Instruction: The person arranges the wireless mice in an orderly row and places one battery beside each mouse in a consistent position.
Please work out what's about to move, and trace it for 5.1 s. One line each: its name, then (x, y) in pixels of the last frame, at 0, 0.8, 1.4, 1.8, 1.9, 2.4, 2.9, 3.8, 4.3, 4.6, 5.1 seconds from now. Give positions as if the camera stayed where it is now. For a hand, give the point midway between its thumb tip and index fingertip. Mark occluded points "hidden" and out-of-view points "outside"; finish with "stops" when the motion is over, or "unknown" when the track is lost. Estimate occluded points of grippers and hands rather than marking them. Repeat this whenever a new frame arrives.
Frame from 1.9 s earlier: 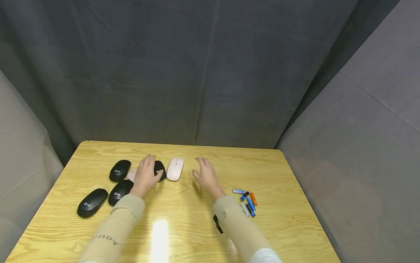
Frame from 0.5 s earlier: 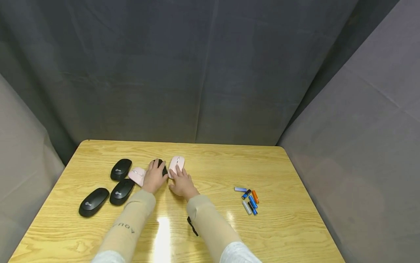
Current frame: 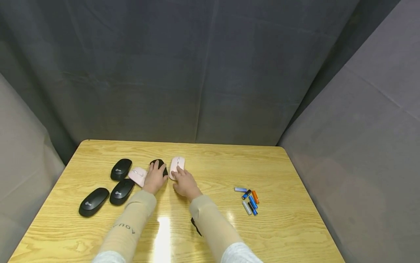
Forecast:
pink wireless mouse: (177, 168) (186, 175) (187, 176) (190, 177) (190, 178) (200, 176) (214, 178) (220, 181) stops
black wireless mouse: (159, 169) (164, 174) (165, 176) (166, 177) (166, 178) (172, 177) (182, 177) (189, 180) stops
left hand: (174, 168) (179, 173) (178, 173) (179, 174) (179, 174) (186, 175) (195, 176) (201, 177) (201, 177) (201, 177) (192, 174)
right hand: (179, 176) (188, 180) (192, 179) (194, 180) (195, 179) (204, 176) (217, 178) (222, 180) (222, 180) (222, 180) (216, 176)

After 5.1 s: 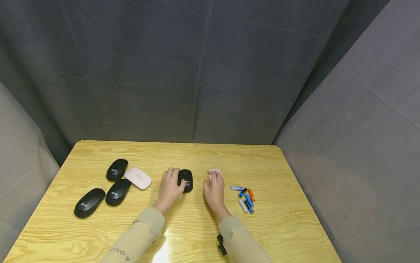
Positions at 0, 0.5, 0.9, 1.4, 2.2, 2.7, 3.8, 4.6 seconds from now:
pink wireless mouse: (138, 178) (138, 178) (138, 178) (138, 178) (137, 178) (137, 178) (144, 184) (147, 189)
left hand: (188, 173) (156, 175) (133, 179) (131, 186) stops
right hand: (212, 175) (191, 175) (172, 174) (158, 175) (149, 182) (148, 185) (155, 187) (156, 191)

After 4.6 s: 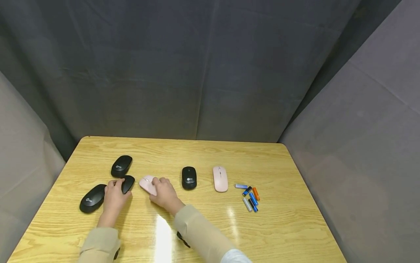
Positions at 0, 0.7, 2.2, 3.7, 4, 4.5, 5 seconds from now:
pink wireless mouse: (151, 186) (172, 182) (225, 210) (227, 214) stops
black wireless mouse: (124, 187) (140, 181) (154, 177) stops
black wireless mouse: (121, 166) (121, 166) (121, 166) (121, 166) (121, 165) (121, 165) (105, 167)
left hand: (135, 183) (151, 179) (166, 174) (144, 165) (135, 163) (135, 164) (119, 166)
right hand: (160, 188) (181, 183) (231, 208) (230, 204) (228, 204) (212, 203) (174, 199)

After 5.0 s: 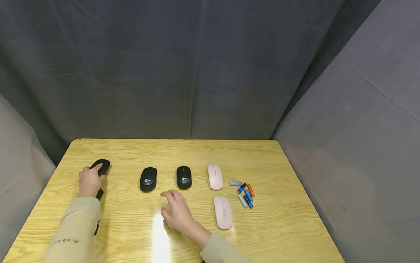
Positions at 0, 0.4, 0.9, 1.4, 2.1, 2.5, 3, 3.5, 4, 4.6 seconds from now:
black wireless mouse: (98, 169) (80, 180) (77, 187) (85, 193) (102, 199) (102, 200) (102, 201) (102, 200) (102, 200) (112, 200)
black wireless mouse: (98, 195) (98, 195) (89, 202) (99, 205) (117, 207) (119, 207) (121, 207) (122, 207) (125, 209) (136, 202)
left hand: (113, 168) (96, 178) (92, 185) (99, 191) (115, 198) (115, 199) (115, 199) (115, 199) (115, 199) (124, 199)
right hand: (170, 199) (152, 194) (135, 196) (127, 199) (124, 206) (125, 206) (126, 206) (128, 207) (129, 208) (143, 202)

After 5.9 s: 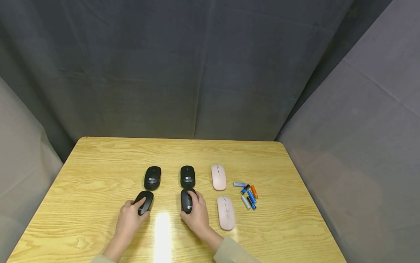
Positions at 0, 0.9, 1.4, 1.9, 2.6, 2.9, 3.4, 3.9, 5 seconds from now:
light blue battery: (240, 185) (240, 185) (240, 185) (240, 185) (240, 185) (240, 185) (236, 184) (236, 184) (205, 167)
left hand: (155, 202) (159, 203) (161, 204) (162, 204) (153, 180) (154, 172) (158, 173) (158, 173) unknown
right hand: (193, 199) (193, 201) (193, 201) (193, 200) (230, 174) (240, 173) (239, 180) (239, 182) (211, 161)

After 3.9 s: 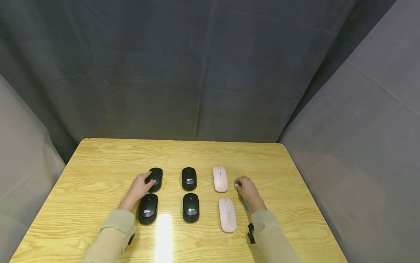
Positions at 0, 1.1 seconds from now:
light blue battery: (238, 186) (207, 169)
right hand: (240, 184) (212, 162)

